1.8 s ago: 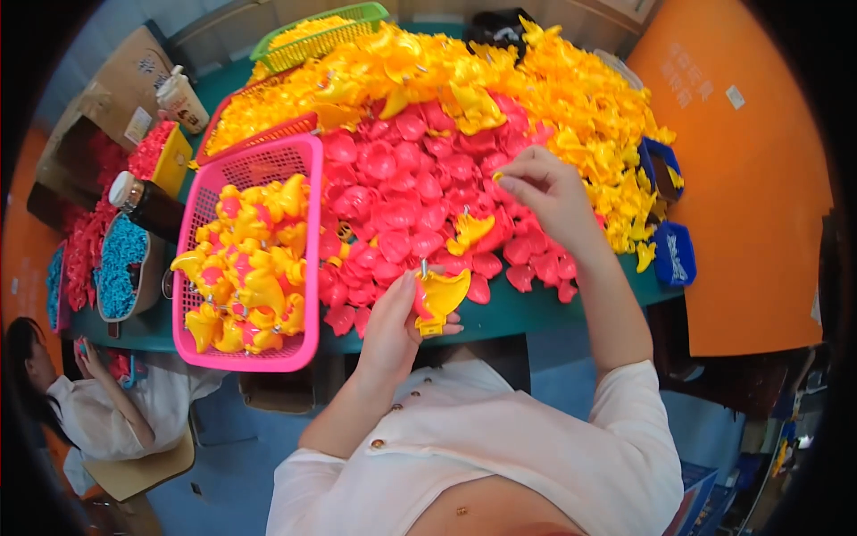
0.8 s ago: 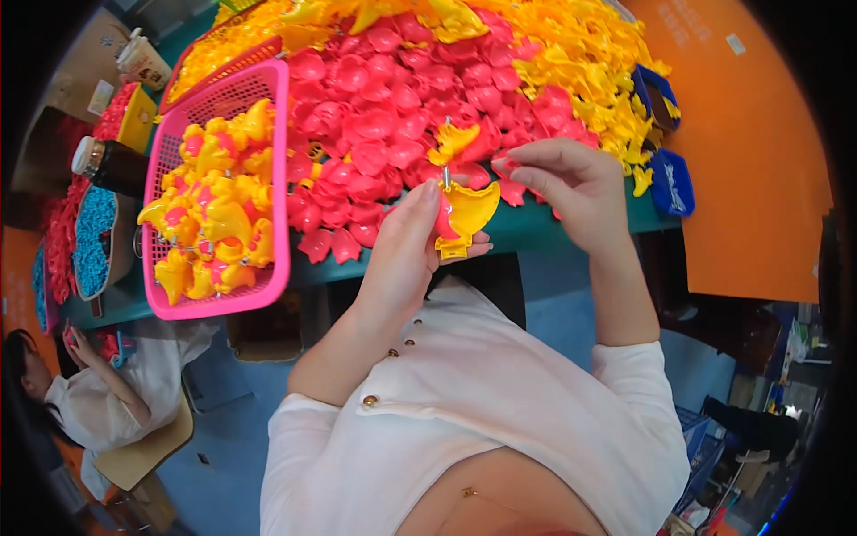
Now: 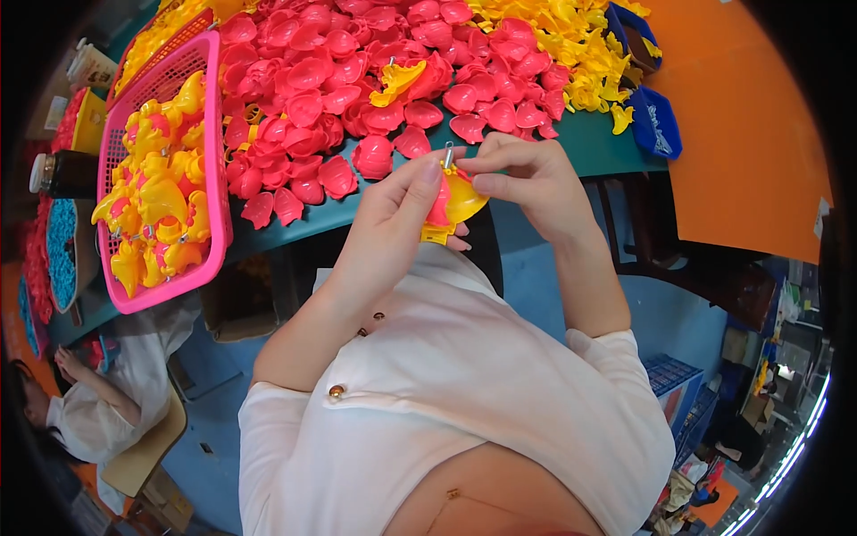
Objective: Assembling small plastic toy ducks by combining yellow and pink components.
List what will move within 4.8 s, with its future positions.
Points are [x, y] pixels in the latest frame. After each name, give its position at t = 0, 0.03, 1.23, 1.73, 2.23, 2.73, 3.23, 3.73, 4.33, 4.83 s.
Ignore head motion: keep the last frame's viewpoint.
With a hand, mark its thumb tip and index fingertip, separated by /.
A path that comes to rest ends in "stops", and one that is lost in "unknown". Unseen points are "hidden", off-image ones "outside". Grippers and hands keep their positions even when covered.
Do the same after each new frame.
yellow toy body with pink belly and metal pin: [451, 202] [452, 205] [428, 187] [434, 175] [418, 146] [402, 146] [423, 141] [433, 139] [439, 140] [449, 142]
plain yellow toy half shell: hidden hidden hidden [580, 49] [467, 163] [446, 167] [480, 122] [485, 122] [482, 131] [491, 132]
left hand: [427, 158]/[457, 154] [429, 160]/[457, 157] [397, 153]/[435, 161] [400, 143]/[441, 150] [378, 124]/[414, 125] [356, 137]/[392, 133] [391, 128]/[417, 125] [409, 121]/[431, 121] [420, 117]/[436, 116] [431, 119]/[444, 113]
right hand: [473, 181]/[463, 163] [472, 184]/[463, 166] [589, 64]/[590, 65] [573, 61]/[577, 39] [486, 180]/[472, 131] [455, 195]/[453, 143] [490, 184]/[495, 92] [476, 187]/[489, 94] [478, 193]/[487, 101] [487, 186]/[497, 98]

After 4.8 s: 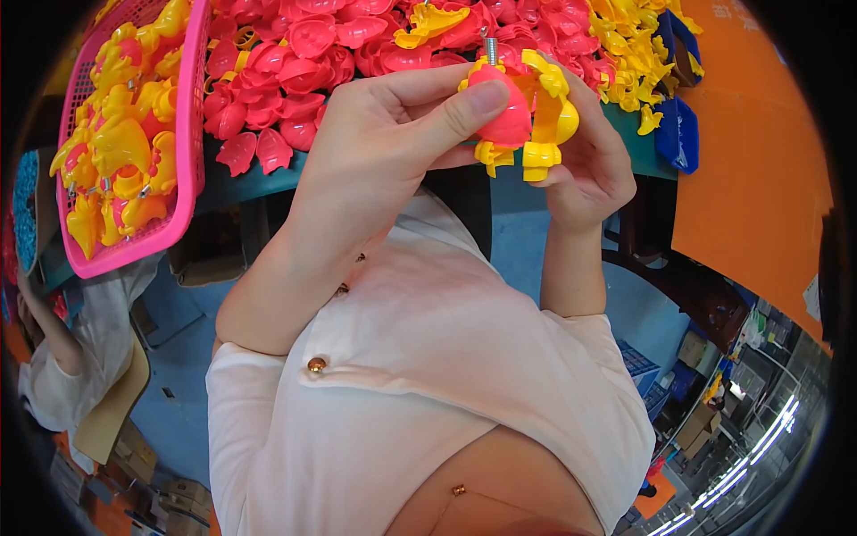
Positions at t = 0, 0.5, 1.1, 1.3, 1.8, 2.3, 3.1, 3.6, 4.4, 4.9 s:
yellow toy body with pink belly and metal pin: [501, 117] [497, 131] [486, 118] [489, 117] [499, 121] [485, 128] [427, 144] [456, 156] [420, 171] [427, 158]
plain yellow toy half shell: [550, 117] [527, 131] [516, 120] [522, 120] [529, 127] [495, 157] [440, 143] hidden hidden hidden
small yellow plastic ring: hidden hidden hidden hidden hidden hidden [626, 103] [481, 156] [436, 177] [440, 155]
left hand: [493, 86]/[496, 77] [500, 107]/[499, 83] [502, 131]/[494, 80] [503, 135]/[494, 72] [509, 179]/[491, 56] [477, 184]/[477, 101] [472, 158]/[471, 138] [472, 169]/[463, 137] [433, 196]/[413, 165] [443, 169]/[434, 142]
right hand: [532, 178]/[565, 80] [503, 190]/[538, 103] [497, 166]/[528, 82] [503, 164]/[531, 77] [505, 164]/[539, 87] [510, 164]/[508, 103] [615, 105]/[627, 94] [479, 186]/[492, 145] [431, 219]/[439, 160] [421, 194]/[427, 141]

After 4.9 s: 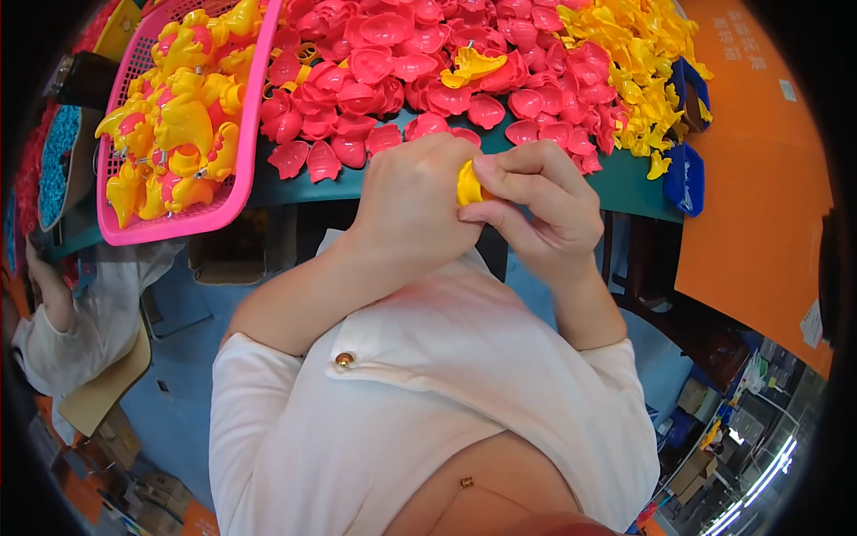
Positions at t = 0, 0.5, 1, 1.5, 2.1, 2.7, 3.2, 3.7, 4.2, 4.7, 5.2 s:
yellow toy body with pink belly and metal pin: [469, 185] [147, 46] hidden hidden hidden hidden hidden hidden hidden hidden hidden
yellow toy half shell with metal pin: [473, 67] [473, 67] [473, 128] [417, 146] [443, 132] [454, 145] [470, 145] [480, 178] [482, 173] [493, 179] [484, 171]
pink belly piece: [465, 139] [465, 139] [468, 140] [472, 141] [493, 158] [455, 150] [460, 156] [458, 176] [460, 169] [471, 173] [463, 171]
plain yellow toy half shell: hidden hidden hidden hidden hidden hidden hidden hidden hidden [632, 76] [507, 188]
left hand: [479, 197]/[474, 173] [196, 35]/[132, 28] [416, 111]/[458, 129] [347, 95]/[431, 108] [474, 157]/[463, 111] [417, 114]/[463, 107] [446, 126]/[473, 115] [453, 141]/[483, 152] [453, 147]/[475, 155] [464, 155]/[482, 159] [453, 152]/[468, 153]
right hand: [461, 215]/[474, 170] [519, 95]/[530, 66] [499, 157]/[489, 142] [483, 157]/[484, 141] [493, 172]/[491, 152] [460, 167]/[464, 135] [461, 175]/[466, 149] [640, 151]/[644, 149] [629, 152]/[632, 146] [633, 75]/[638, 66] [513, 174]/[498, 148]

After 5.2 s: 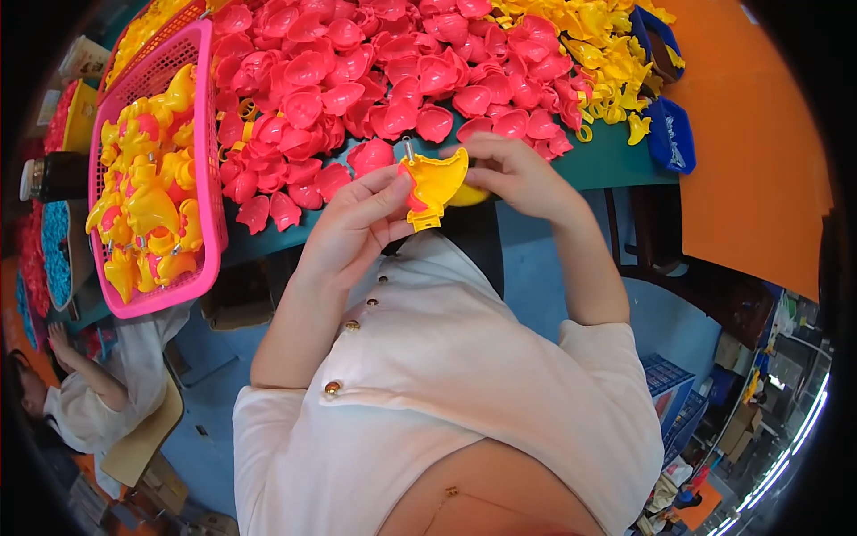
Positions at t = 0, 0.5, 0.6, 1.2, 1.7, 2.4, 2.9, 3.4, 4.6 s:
yellow toy half shell with metal pin: [434, 185] [374, 174] [369, 175] [402, 166] [408, 165] [417, 182] [419, 181] [424, 170] [414, 174]
pink belly piece: [411, 190] [354, 186] [349, 188] [375, 177] [382, 174] [393, 192] [394, 191] [400, 179] [396, 169]
plain yellow toy half shell: [467, 193] [424, 167] [424, 163] hidden hidden hidden hidden hidden hidden
left hand: [395, 175]/[415, 169] [339, 176]/[359, 164] [334, 176]/[355, 165] [365, 164]/[383, 152] [371, 160]/[391, 151] [384, 180]/[399, 169] [391, 184]/[403, 171] [391, 172]/[407, 156] [397, 166]/[406, 144]
right hand: [472, 177]/[449, 154] [434, 194]/[434, 152] [444, 160]/[441, 128] [417, 44]/[419, 35] [417, 65]/[412, 52] [408, 99]/[403, 68] [461, 32]/[468, 23] [418, 79]/[406, 68] [437, 147]/[428, 135]

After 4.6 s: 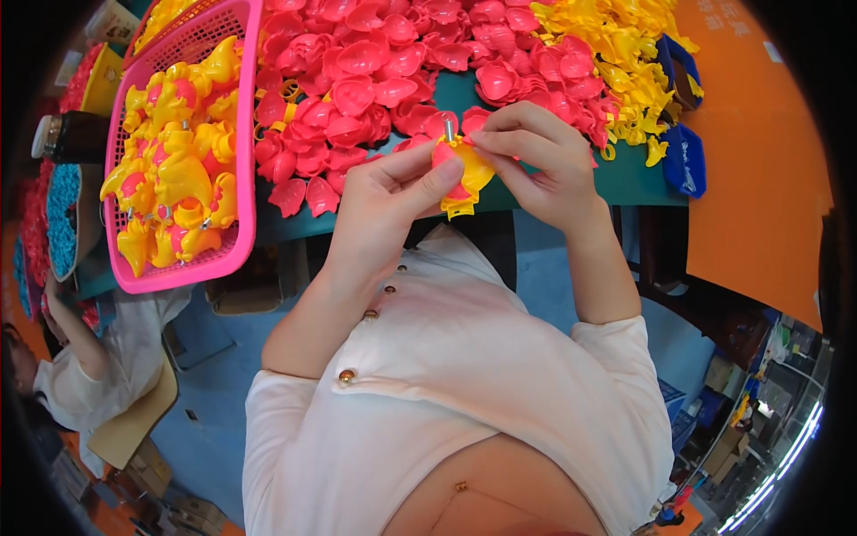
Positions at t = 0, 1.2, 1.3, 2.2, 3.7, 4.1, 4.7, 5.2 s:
yellow toy half shell with metal pin: [465, 174] [451, 173] [458, 174] [485, 157] [492, 162] [490, 165] [478, 162] [496, 168]
pink belly piece: [447, 167] [426, 176] [433, 178] [461, 155] [484, 151] [487, 151] [480, 164] [501, 165]
plain yellow toy half shell: hidden [534, 164] [521, 169] [553, 156] [549, 151] [529, 156] [507, 159] [524, 178]
left hand: [453, 164]/[456, 145] [415, 166]/[430, 155] [422, 165]/[436, 154] [461, 145]/[465, 129] [506, 156]/[493, 126] [505, 154]/[493, 126] [519, 204]/[491, 128] [519, 222]/[488, 120]
right hand: [486, 152]/[482, 139] [530, 208]/[554, 141] [519, 219]/[545, 145] [526, 238]/[568, 115] [511, 225]/[569, 113] [498, 219]/[542, 114] [482, 226]/[514, 141] [549, 167]/[513, 141]

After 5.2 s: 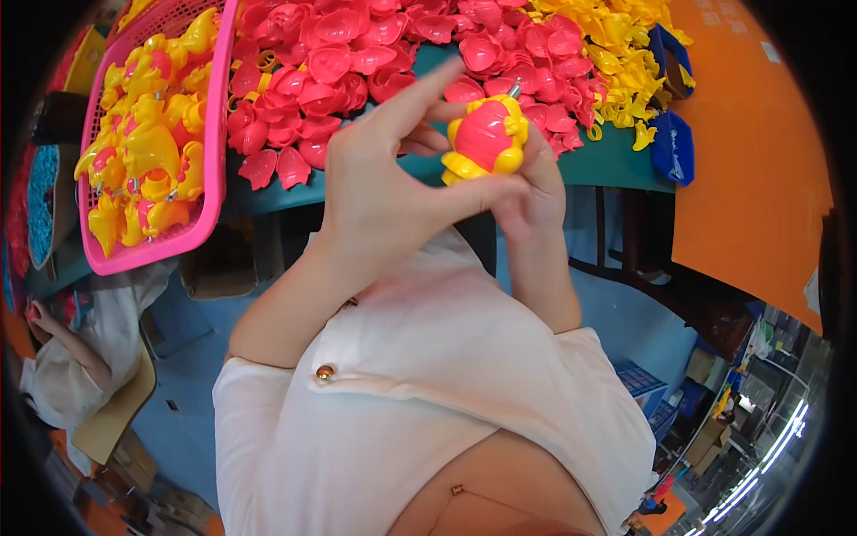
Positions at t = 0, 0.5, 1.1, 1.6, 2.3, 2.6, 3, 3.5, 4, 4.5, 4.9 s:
yellow toy half shell with metal pin: [477, 137] [375, 157] [416, 167] [437, 170] [338, 140] [158, 49] hidden hidden hidden hidden hidden
pink belly piece: [482, 134] hidden hidden [423, 175] hidden hidden hidden hidden hidden hidden hidden
plain yellow toy half shell: [506, 147] [387, 151] [426, 162] [439, 179] hidden hidden hidden hidden hidden hidden hidden
small yellow plastic ring: [593, 131] [593, 131] [595, 135] [464, 166] [341, 137] hidden hidden hidden hidden hidden hidden
left hand: [500, 191]/[468, 83] [429, 156]/[415, 151] [463, 171]/[446, 166] [451, 176]/[441, 147] [387, 133]/[335, 99] [195, 57]/[130, 39] [243, 163]/[226, 150] [398, 159]/[397, 143] unknown
right hand: [533, 137]/[495, 110] [514, 130]/[520, 120] [588, 139]/[601, 129] [460, 187]/[471, 143] [454, 183]/[452, 105] [481, 71]/[474, 42] outside outside outside outside unknown

